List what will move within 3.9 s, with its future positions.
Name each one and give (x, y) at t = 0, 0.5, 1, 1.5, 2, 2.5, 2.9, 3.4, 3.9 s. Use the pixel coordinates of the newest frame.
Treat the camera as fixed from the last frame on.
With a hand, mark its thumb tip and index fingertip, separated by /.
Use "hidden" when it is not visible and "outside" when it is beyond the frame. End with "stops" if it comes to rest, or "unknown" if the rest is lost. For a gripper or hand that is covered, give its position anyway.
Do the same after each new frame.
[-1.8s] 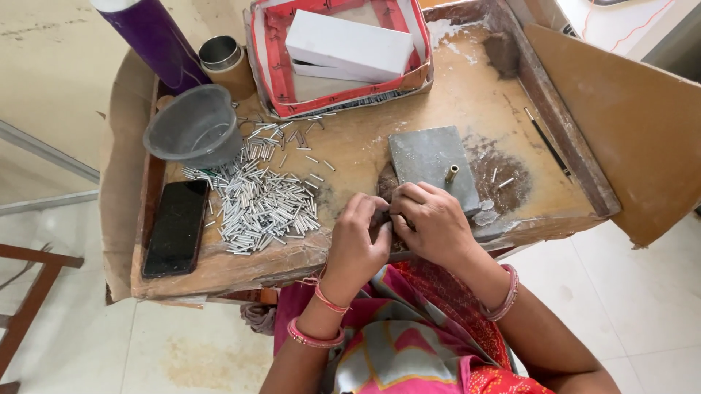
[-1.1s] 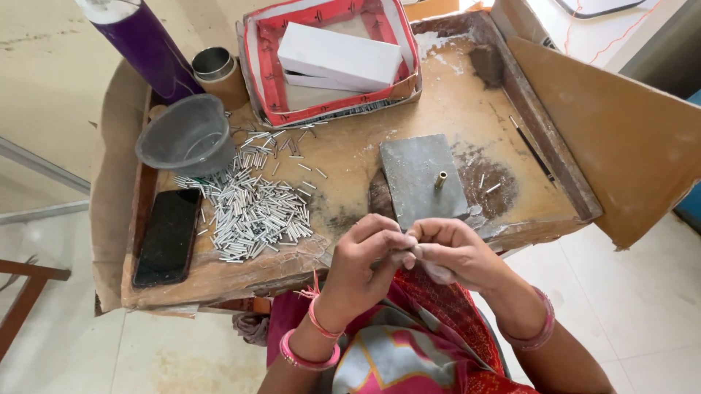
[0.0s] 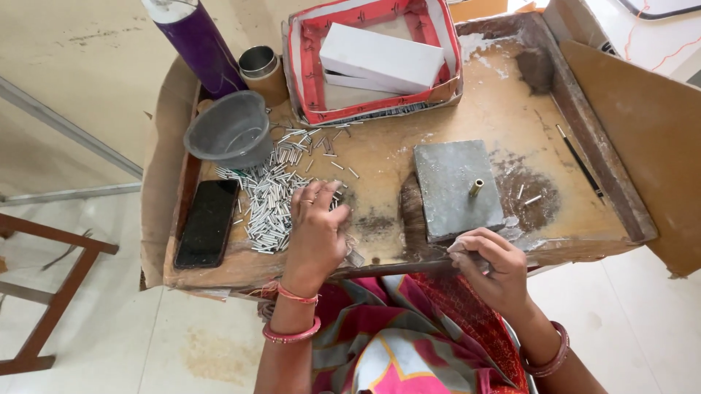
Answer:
small silver metal tube: hidden hidden hidden (461, 260) (461, 268) (463, 267) (467, 273) (472, 274) hidden
left hand: (344, 221)/(347, 216) (440, 243)/(449, 237) (449, 267)/(453, 255) (457, 268)/(451, 264) (459, 274)/(447, 271) (459, 274)/(448, 269) (466, 276)/(457, 275) (466, 278)/(460, 278) (467, 260)/(459, 258)
right hand: (456, 253)/(456, 245) (468, 249)/(462, 247) (465, 259)/(455, 249) (485, 271)/(486, 267) (477, 272)/(475, 267) (480, 273)/(478, 262) (478, 279)/(480, 268) (482, 275)/(486, 267) (469, 255)/(476, 251)

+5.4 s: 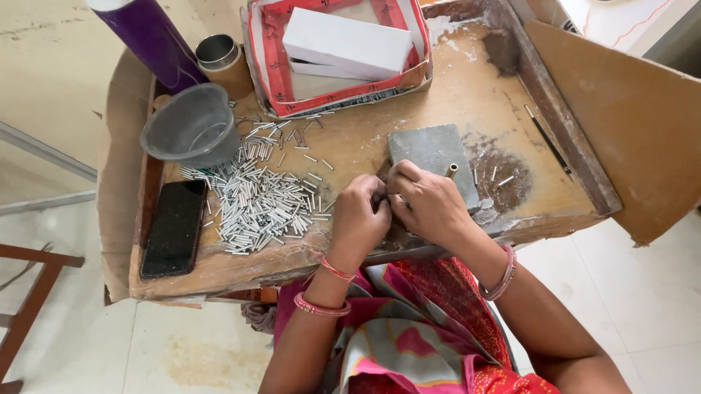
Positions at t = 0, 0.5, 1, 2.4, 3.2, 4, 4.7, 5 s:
left hand: (384, 199)/(382, 194) (408, 236)/(414, 228) (413, 248)/(410, 246) (424, 254)/(433, 245) (437, 261)/(427, 258) (441, 262)/(430, 260) (442, 260)/(434, 256) (445, 262)/(437, 262)
right hand: (393, 198)/(392, 187) (424, 232)/(418, 234) (424, 255)/(425, 242) (447, 245)/(438, 237) (460, 258)/(454, 249) (459, 259)/(455, 250) (465, 260)/(459, 246) (463, 264)/(462, 254)

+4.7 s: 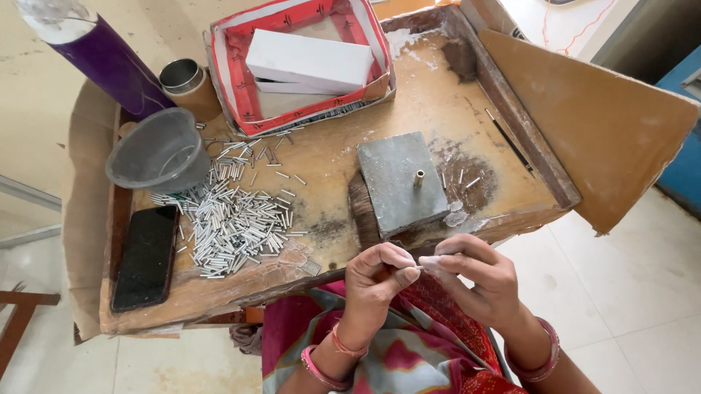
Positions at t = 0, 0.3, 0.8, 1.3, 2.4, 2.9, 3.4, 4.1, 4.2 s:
small silver metal tube: (419, 267) (423, 270) (425, 269) hidden (455, 194) stops
left hand: (414, 270)/(407, 267) (418, 272)/(410, 272) (417, 273)/(412, 274) (421, 265)/(410, 270) (343, 179)/(356, 171) (335, 189)/(344, 185) (355, 241)/(352, 229) (362, 245)/(361, 234) (361, 240)/(360, 230)
right hand: (436, 268)/(429, 255) (434, 272)/(431, 262) (433, 272)/(434, 263) (428, 269)/(429, 262) (366, 250)/(363, 236) (365, 236)/(359, 224) (362, 238)/(362, 229) (395, 261)/(394, 250) (396, 263)/(395, 250)

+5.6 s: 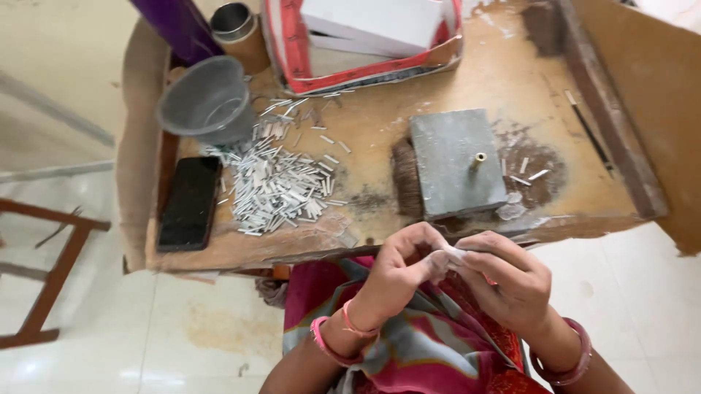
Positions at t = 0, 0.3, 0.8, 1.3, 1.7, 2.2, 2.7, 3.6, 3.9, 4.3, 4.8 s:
small silver metal tube: hidden hidden hidden hidden (460, 252) (466, 260) (467, 256) (479, 274) (497, 228) (521, 168) (521, 168)
left hand: (444, 256)/(441, 257) (348, 206)/(354, 195) (434, 228)/(438, 223) (451, 251)/(459, 245) (452, 265)/(458, 265) (459, 267)/(447, 263) (462, 264)/(452, 261) (467, 268)/(459, 275) (471, 240)/(462, 243) (414, 164)/(410, 139) (396, 144)/(408, 138)
right hand: (454, 267)/(462, 256) (456, 241)/(459, 234) (458, 240)/(458, 236) (475, 240)/(468, 236) (473, 269)/(469, 261) (480, 263)/(477, 258) (474, 259)/(480, 251) (482, 275)/(488, 265) (477, 240)/(485, 231) (532, 181)/(550, 171) (415, 227)/(413, 214)

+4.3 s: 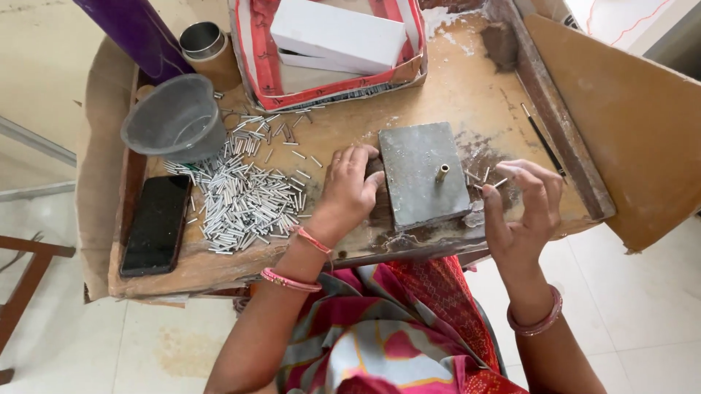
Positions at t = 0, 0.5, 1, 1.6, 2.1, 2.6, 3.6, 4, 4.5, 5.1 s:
left hand: (379, 172)/(373, 148) (359, 153)/(372, 147) (370, 177)/(366, 175) (373, 209)/(372, 201) (400, 235)/(405, 234) (403, 238)/(402, 242) (412, 241)/(417, 232) (418, 258)/(421, 246) (425, 260)/(414, 256) (427, 260)/(416, 258)
right hand: (487, 181)/(502, 170) (384, 233)/(381, 221) (383, 204)/(381, 191) (387, 203)/(388, 189) (414, 239)/(405, 237) (415, 244)/(418, 235) (438, 231)/(427, 230) (437, 258)/(424, 242) (451, 258)/(445, 252) (449, 258)/(448, 251)

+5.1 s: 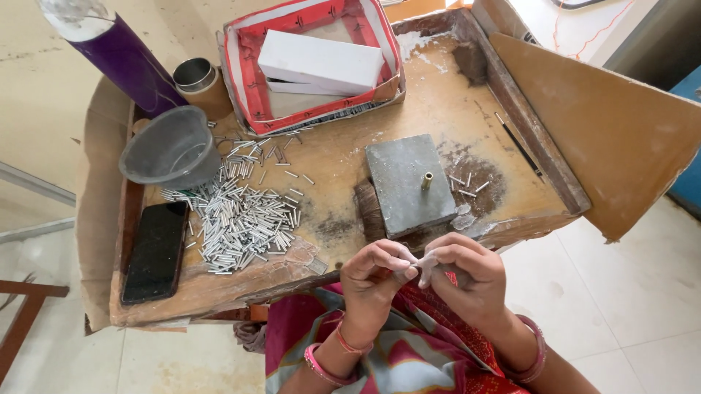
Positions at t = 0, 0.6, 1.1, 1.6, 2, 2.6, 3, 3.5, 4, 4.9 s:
small silver metal tube: (416, 264) (418, 261) (425, 272) (425, 270) (431, 251) (443, 214) (449, 194) stops
left hand: (414, 271)/(402, 269) (420, 269)/(410, 267) (420, 273)/(413, 278) (421, 274)/(410, 273) (415, 269)/(407, 274) (406, 228)/(364, 181) (334, 177)/(364, 158) (333, 198)/(360, 175) (361, 236)/(359, 218) (378, 247)/(378, 246)
right hand: (434, 268)/(432, 260) (431, 266)/(427, 254) (434, 273)/(438, 264) (429, 274)/(435, 265) (422, 270)/(428, 264) (460, 198)/(467, 188) (377, 248)/(372, 235) (380, 232)/(375, 221) (376, 227)/(374, 220) (401, 266)/(397, 265)

